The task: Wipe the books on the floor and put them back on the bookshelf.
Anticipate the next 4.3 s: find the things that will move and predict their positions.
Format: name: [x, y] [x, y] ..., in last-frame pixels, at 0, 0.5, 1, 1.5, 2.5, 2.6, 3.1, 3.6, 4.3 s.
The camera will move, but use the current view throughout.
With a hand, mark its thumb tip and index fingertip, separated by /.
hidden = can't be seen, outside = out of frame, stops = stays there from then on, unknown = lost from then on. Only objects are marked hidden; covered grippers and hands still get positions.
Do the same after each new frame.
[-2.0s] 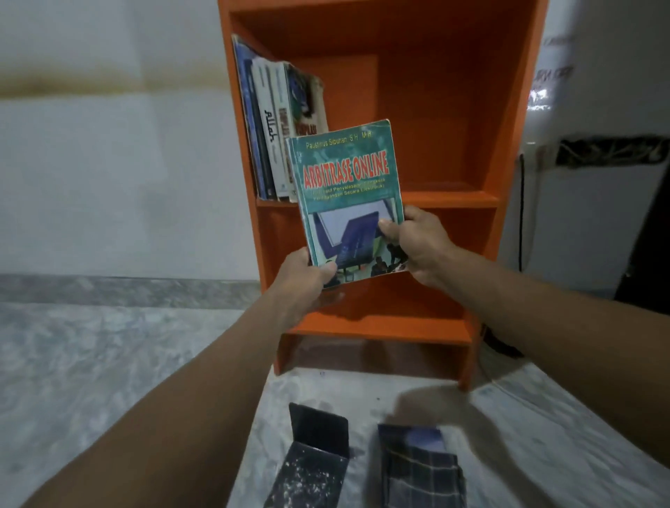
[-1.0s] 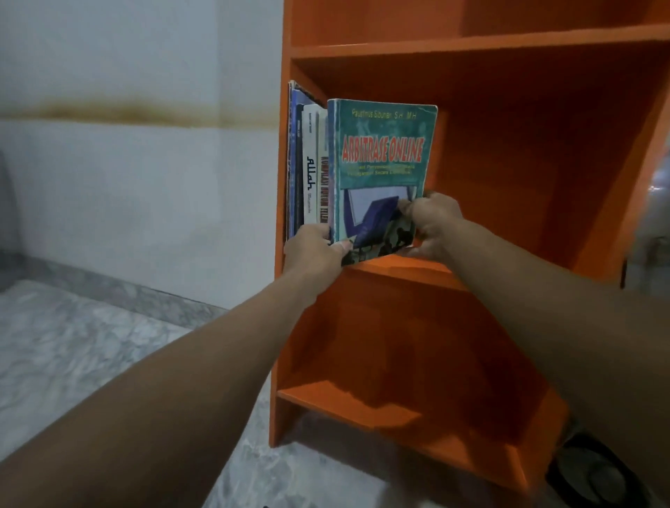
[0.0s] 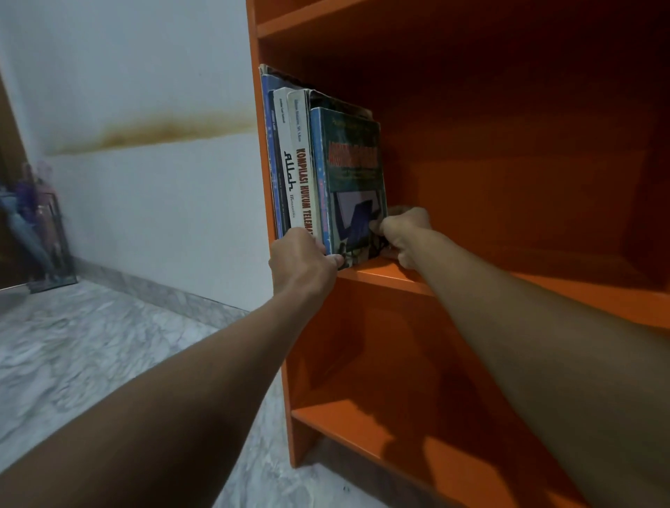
green book (Arbitrase Online): [351, 186] [320, 236] stops
left hand: [342, 249]/[325, 247] [323, 290]/[317, 286] outside outside outside outside outside [386, 449]/[399, 460] [412, 454]/[433, 494]
right hand: [372, 227]/[385, 216] [371, 220]/[372, 228] outside outside outside outside outside outside outside

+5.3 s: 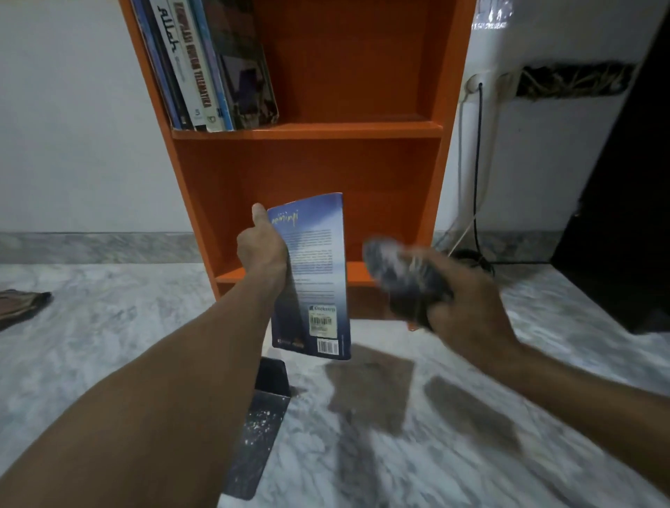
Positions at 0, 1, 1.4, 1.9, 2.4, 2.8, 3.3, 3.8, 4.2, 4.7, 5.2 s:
blue paperback (Sang Pemimpi): [311, 275] [364, 202] [357, 280] [329, 297] [320, 289] [334, 273] [336, 266] [333, 300] [331, 320] [343, 290] [300, 116]
gray plaid rag: [404, 277] [387, 252] [403, 247] [374, 346] [382, 374] [337, 354] [334, 235] [354, 469] [346, 456] [340, 431] [340, 431]
left hand: [256, 202]/[282, 231] [368, 147]/[378, 187] [329, 186]/[353, 215] [310, 205]/[340, 232] [300, 190]/[316, 218] [304, 176]/[326, 208] [307, 166]/[342, 193] [307, 227]/[330, 248] [307, 251]/[317, 274] [316, 212]/[333, 239] [283, 183]/[292, 181]
right hand: [413, 296]/[396, 246] [379, 285]/[381, 246] [414, 276]/[394, 226] [396, 361]/[360, 329] [400, 384]/[365, 349] [359, 303]/[324, 273] [355, 266]/[319, 230] [350, 449]/[331, 426] [345, 409]/[343, 391] [356, 305]/[353, 308] [329, 151]/[327, 150]

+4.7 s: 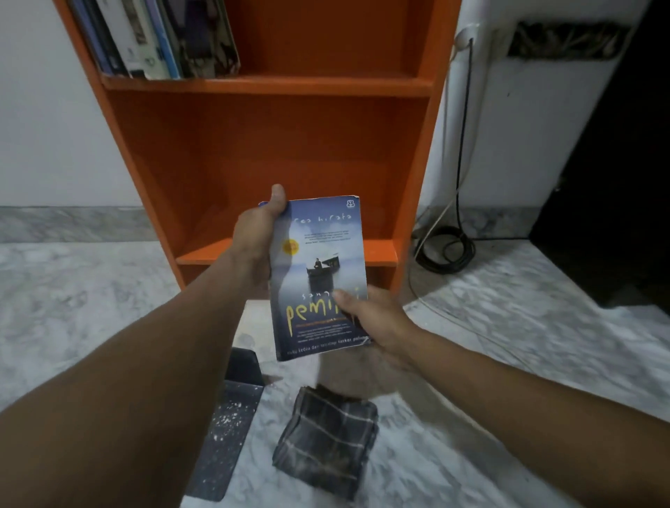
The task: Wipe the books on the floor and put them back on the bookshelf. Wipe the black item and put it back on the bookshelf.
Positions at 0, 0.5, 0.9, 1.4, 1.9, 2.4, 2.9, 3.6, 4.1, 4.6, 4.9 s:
blue paperback (Sang Pemimpi): [319, 275] [223, 24] outside outside outside outside stops
gray plaid rag: [327, 440] [327, 440] [327, 440] [327, 440] [327, 440] [327, 440] [327, 440] [311, 445] [369, 291] [350, 242] [365, 257]
black metal bookend: [228, 421] [228, 421] [228, 421] [228, 421] [228, 421] [228, 421] [228, 421] [217, 433] [287, 320] [310, 241] [312, 254]
left hand: [287, 185]/[308, 217] [244, 147]/[255, 145] [184, 25]/[177, 47] [213, 58]/[194, 62] [203, 54]/[182, 53] [192, 102]/[175, 103] [251, 314]/[239, 290] [231, 367]/[235, 356] [249, 277]/[237, 289] [256, 191]/[249, 218] [263, 213]/[258, 233]
right hand: [334, 290]/[331, 294] [300, 108]/[298, 106] outside [252, 22]/[255, 24] [220, 42]/[221, 21] [219, 57]/[217, 44] [267, 294]/[273, 294] [312, 463]/[335, 413] [371, 293]/[379, 271] [379, 253]/[359, 229] [387, 268]/[369, 240]

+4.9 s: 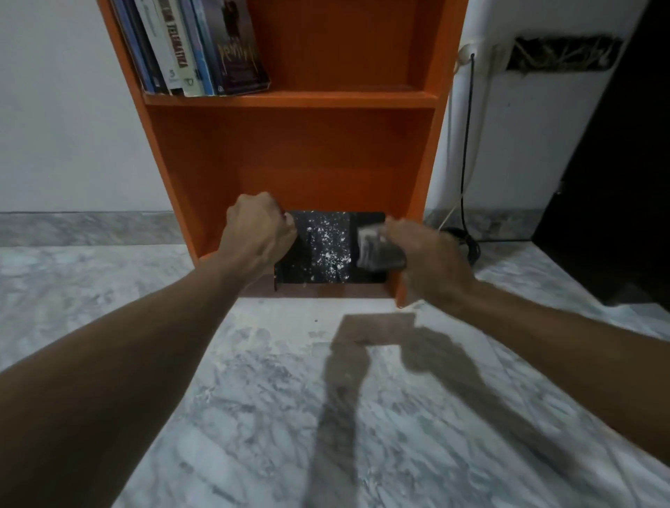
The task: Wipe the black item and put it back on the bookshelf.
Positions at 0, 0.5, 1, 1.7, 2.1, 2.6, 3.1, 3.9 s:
gray plaid rag: [379, 247] [356, 251] [339, 279] [359, 178] [363, 259] [341, 268] [362, 276] [399, 294]
black metal bookend: [330, 247] [341, 255] [354, 241] [356, 236] [355, 224] [370, 228] [355, 224] [354, 229]
left hand: [286, 211]/[281, 229] [305, 215]/[301, 239] [298, 201]/[289, 228] [309, 191]/[305, 207] [287, 185]/[287, 221] [288, 178]/[285, 228] [278, 175]/[275, 220] [295, 192]/[308, 198]
right hand: [397, 261]/[381, 235] [387, 253]/[364, 237] [361, 280]/[350, 268] [363, 204]/[360, 181] [375, 274]/[369, 267] [351, 278]/[351, 263] [380, 296]/[366, 270] [390, 260]/[390, 249]

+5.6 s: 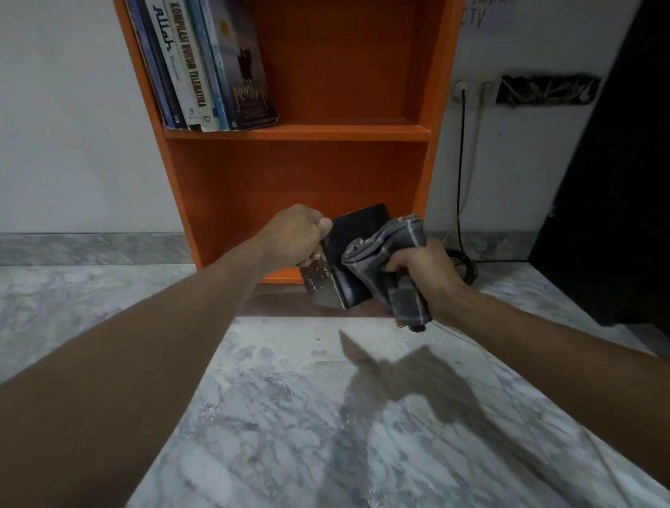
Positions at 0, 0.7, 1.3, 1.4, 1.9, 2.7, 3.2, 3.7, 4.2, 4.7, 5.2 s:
gray plaid rag: [389, 266] [414, 272] [377, 211] [363, 288] [347, 247] [313, 255] [281, 424] outside [316, 462] hidden hidden
black metal bookend: [343, 255] [324, 248] [326, 241] [319, 239] [319, 233] [302, 237] [275, 251] [290, 293] [272, 273] [229, 83] [273, 46]
left hand: [325, 218]/[322, 242] [270, 218]/[295, 227] [278, 199]/[297, 207] [268, 196]/[291, 207] [284, 191]/[301, 201] [265, 205]/[272, 206] [226, 217]/[234, 221] [236, 261]/[239, 265] [241, 220]/[253, 244] outside/[190, 48] [190, 27]/[163, 38]
right hand: [385, 272]/[382, 263] [410, 257]/[399, 247] [398, 233]/[377, 195] [373, 306]/[349, 289] [353, 271]/[327, 256] [342, 274]/[318, 235] [317, 416]/[300, 421] [320, 485]/[312, 464] [278, 311]/[284, 234] [227, 159]/[270, 62] [244, 83]/[298, 42]

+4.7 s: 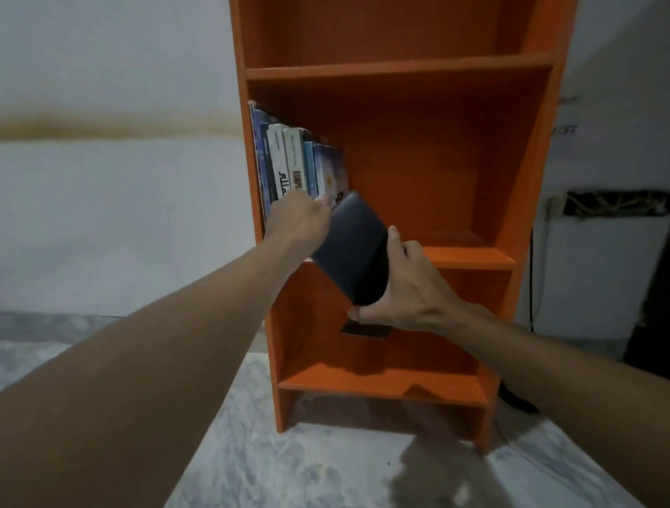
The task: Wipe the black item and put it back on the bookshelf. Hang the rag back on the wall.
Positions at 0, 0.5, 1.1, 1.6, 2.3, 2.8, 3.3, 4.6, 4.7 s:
black metal bookend: [356, 253] [380, 208] [401, 216] [384, 209] [346, 206] [329, 208] [329, 209] hidden hidden
left hand: [323, 187]/[317, 215] [311, 192]/[287, 198] [341, 192]/[266, 185] [334, 180]/[272, 171] [325, 192]/[267, 177] [322, 192]/[262, 165] [305, 240]/[275, 210] outside outside
right hand: [347, 315]/[381, 224] [356, 238]/[392, 192] [390, 237]/[401, 198] [373, 232]/[374, 200] [343, 232]/[334, 221] [325, 235]/[317, 221] [331, 243]/[333, 238] outside outside

